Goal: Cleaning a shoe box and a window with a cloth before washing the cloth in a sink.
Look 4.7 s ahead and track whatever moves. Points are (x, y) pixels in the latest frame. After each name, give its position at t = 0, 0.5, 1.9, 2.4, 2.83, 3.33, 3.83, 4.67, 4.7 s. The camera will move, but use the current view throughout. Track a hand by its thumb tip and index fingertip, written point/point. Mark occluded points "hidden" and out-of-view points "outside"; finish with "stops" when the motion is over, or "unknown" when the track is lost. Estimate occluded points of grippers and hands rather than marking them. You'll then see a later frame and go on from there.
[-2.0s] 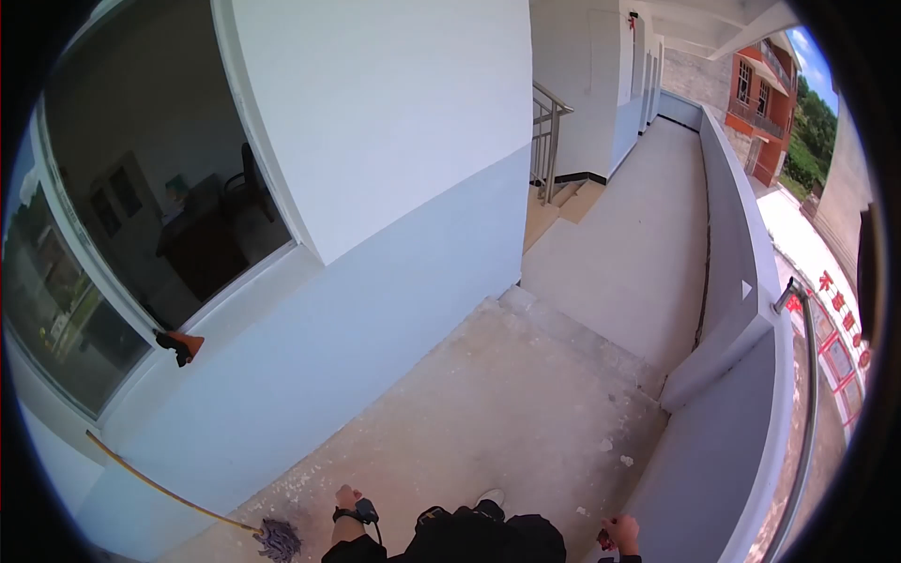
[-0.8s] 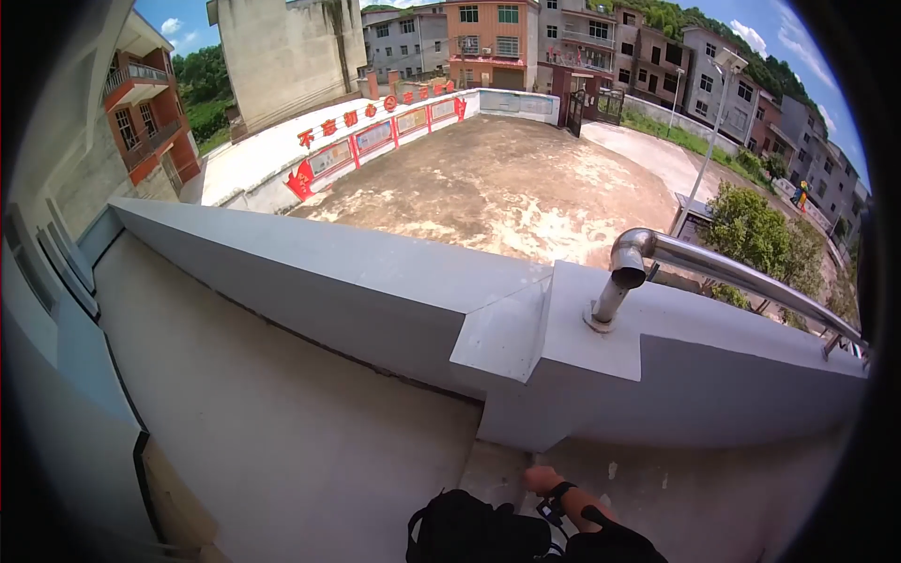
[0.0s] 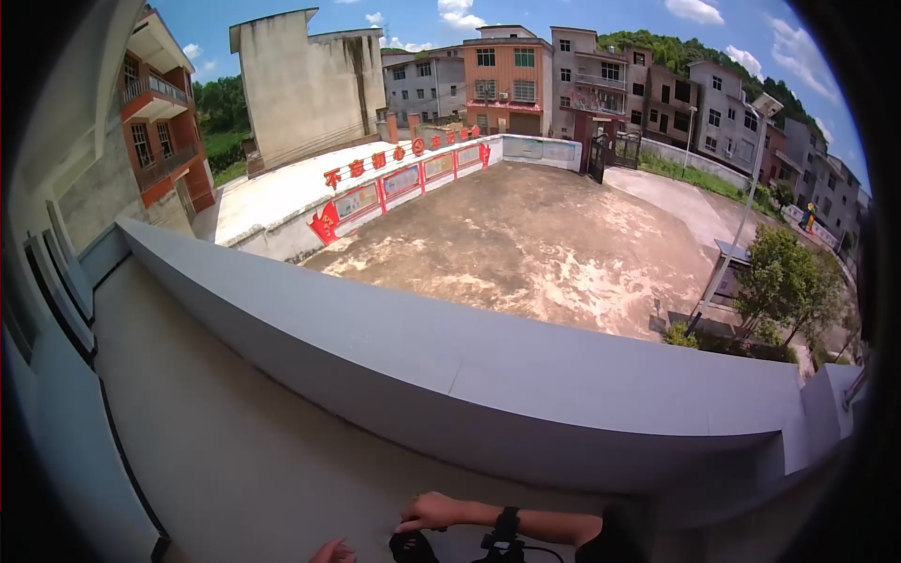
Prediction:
red, yellow and green patterned cloth: hidden hidden (93, 278) (85, 272) (86, 267) (86, 269) (84, 267) (61, 290) (60, 292)
left hand: (350, 558)/(344, 543) (192, 393)/(199, 391) (88, 283)/(88, 281) (82, 277)/(82, 275) (83, 270)/(83, 270) (85, 270)/(87, 271) (84, 268)/(84, 269) (62, 291)/(62, 291) (61, 292)/(62, 292)
right hand: (404, 529)/(421, 523) (199, 389)/(210, 388) (91, 283)/(93, 278) (85, 277)/(85, 273) (85, 271)/(86, 268) (87, 270)/(86, 269) (84, 269)/(85, 266) (62, 290)/(62, 288) (61, 291)/(61, 290)

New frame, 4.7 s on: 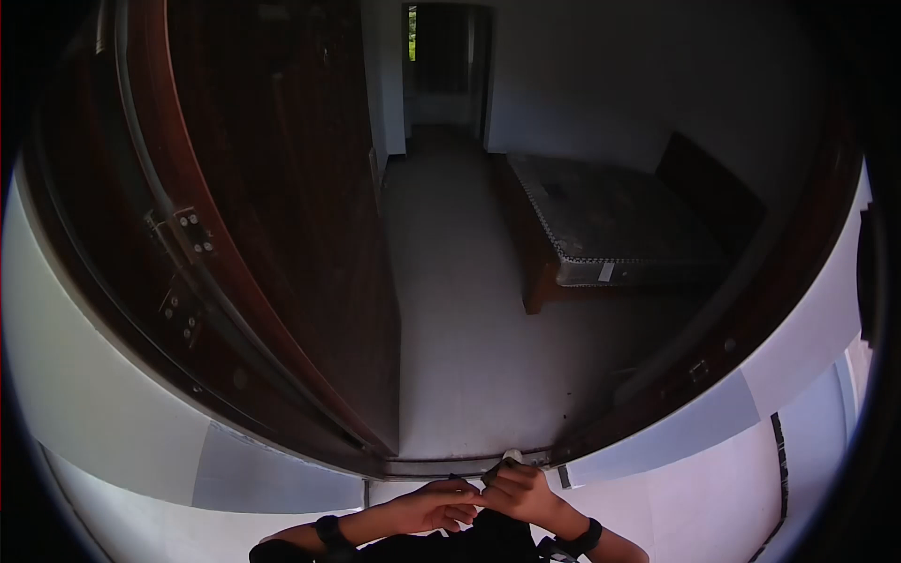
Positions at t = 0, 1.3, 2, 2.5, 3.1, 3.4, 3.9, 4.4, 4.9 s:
red, yellow and green patterned cloth: (497, 472) hidden (450, 95) (447, 84) (428, 86) (419, 87) (410, 88) (406, 92) (404, 91)
left hand: (465, 491)/(475, 497) (468, 128)/(470, 131) (450, 96)/(450, 98) (441, 88)/(440, 89) (427, 86)/(426, 85) (417, 87)/(414, 86) (410, 88)/(407, 88) (407, 92)/(404, 94) (404, 91)/(402, 92)
right hand: (479, 495)/(499, 497) (470, 125)/(475, 124) (450, 96)/(451, 97) (444, 83)/(446, 84) (447, 85)/(448, 84) (437, 86)/(439, 87) (408, 83)/(406, 85) (393, 94)/(391, 94) (395, 93)/(392, 94)

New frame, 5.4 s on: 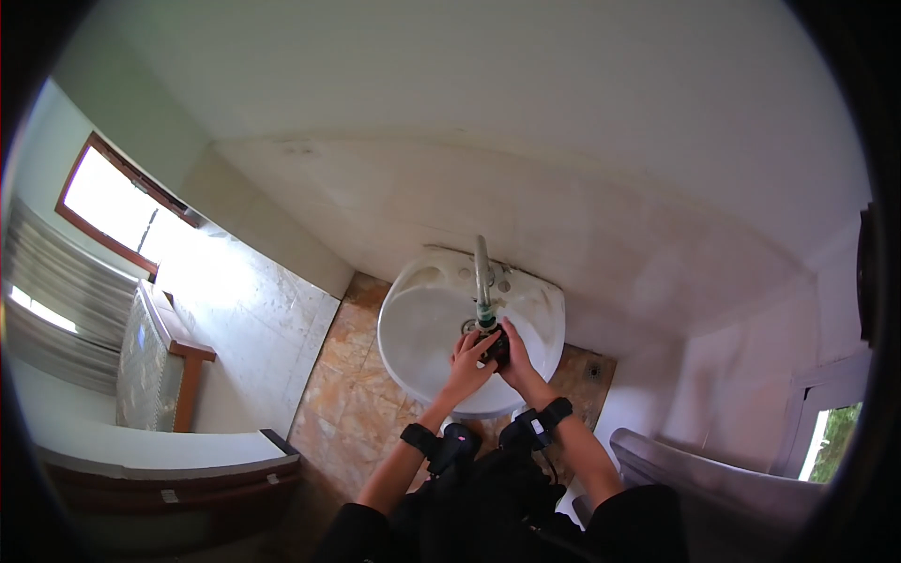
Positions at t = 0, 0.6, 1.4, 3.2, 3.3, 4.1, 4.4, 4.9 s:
red, yellow and green patterned cloth: (494, 348) (489, 344) (492, 329) (492, 336) (498, 339) (499, 332) (500, 330) (498, 339)
left hand: (487, 357)/(489, 330) (479, 325)/(481, 326) (482, 318)/(479, 320) (498, 320)/(495, 316) (498, 324)/(493, 317) (491, 319)/(481, 322) (506, 323)/(500, 323) (494, 317)/(497, 318)

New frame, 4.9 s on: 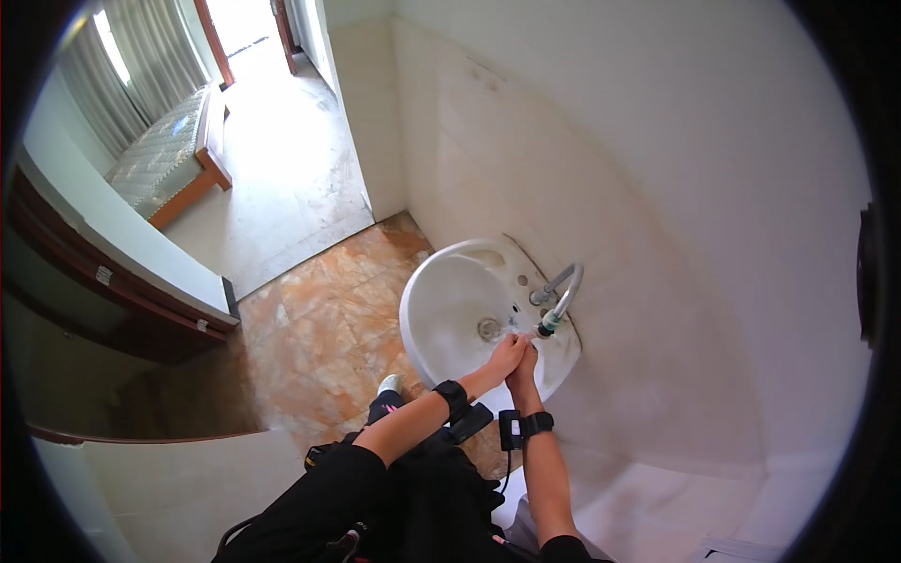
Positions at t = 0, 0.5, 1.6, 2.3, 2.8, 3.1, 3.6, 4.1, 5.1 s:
red, yellow and green patterned cloth: (518, 354) (515, 360) (475, 307) (216, 194) (207, 176) (205, 170) (199, 106) hidden hidden
left hand: (525, 335)/(523, 337) (527, 356)/(524, 351) (487, 299)/(482, 298) (221, 186)/(218, 186) (199, 278)/(203, 277) (199, 171)/(202, 170) (195, 106)/(198, 106) (208, 105)/(212, 104) (228, 56)/(228, 58)
right hand: (521, 335)/(512, 333) (563, 325)/(545, 333) (563, 417)/(563, 410) (321, 183)/(324, 183) (268, 116)/(268, 118) (307, 109)/(311, 110) (302, 74)/(304, 75) (264, 49)/(266, 50) (259, 25)/(259, 25)

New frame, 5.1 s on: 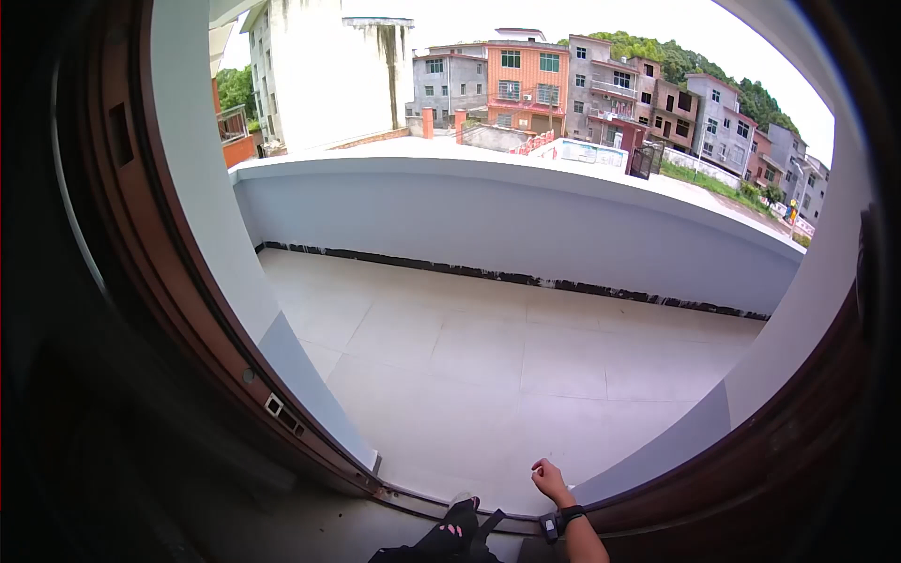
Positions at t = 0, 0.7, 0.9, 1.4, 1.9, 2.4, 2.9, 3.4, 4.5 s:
red, yellow and green patterned cloth: hidden hidden hidden (661, 277) (682, 280) (733, 292) (766, 297) hidden hidden
left hand: outside (470, 346)/(472, 350) (521, 324)/(516, 329) (665, 276)/(660, 274) (686, 281)/(681, 282) (734, 292)/(733, 294) (768, 298)/(765, 299) (791, 304)/(789, 305) (828, 310)/(827, 311)
right hand: (536, 473)/(536, 469) (649, 379)/(646, 377) (685, 351)/(684, 351) (679, 408)/(676, 413) (754, 329)/(753, 332) (780, 346)/(780, 350) (808, 346)/(807, 349) (823, 347)/(823, 350) (845, 348)/(845, 352)

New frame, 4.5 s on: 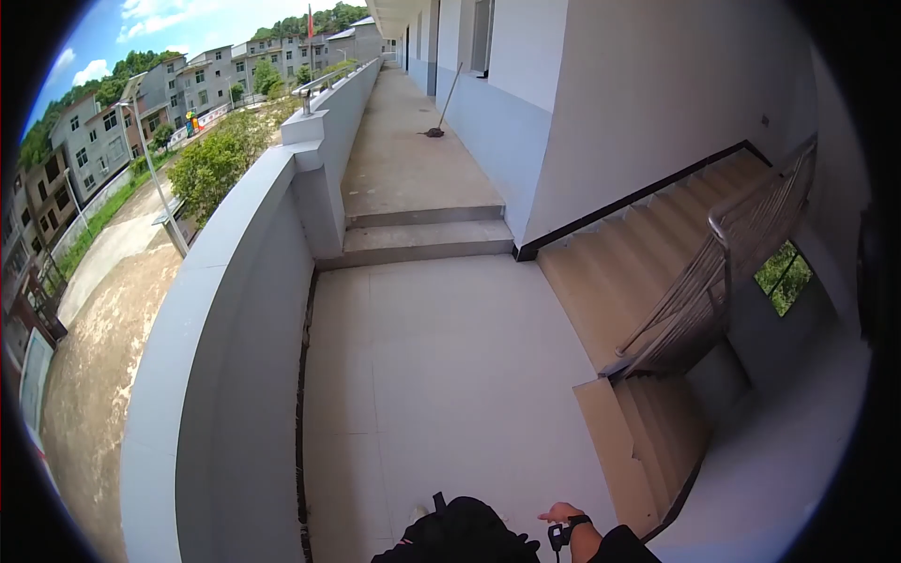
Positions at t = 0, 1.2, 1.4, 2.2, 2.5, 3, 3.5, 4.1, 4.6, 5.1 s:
red, yellow and green patterned cloth: hidden (375, 160) (368, 179) (359, 125) (362, 120) (368, 104) (372, 93) (384, 84) (391, 78) hidden
left hand: (315, 542)/(316, 539) (375, 158)/(372, 161) (367, 176)/(364, 181) (362, 122)/(358, 127) (363, 117)/(358, 122) (372, 135)/(373, 139) (372, 93)/(369, 95) (375, 106)/(374, 109) (391, 78)/(390, 78) (398, 91)/(397, 93)
right hand: (536, 515)/(547, 520) (494, 254)/(496, 259) (479, 224)/(481, 228) (456, 136)/(455, 138) (438, 135)/(439, 138) (416, 107)/(417, 109) (417, 103)/(418, 106) (411, 95)/(411, 97) (433, 89)/(434, 90) (428, 85)/(428, 87)

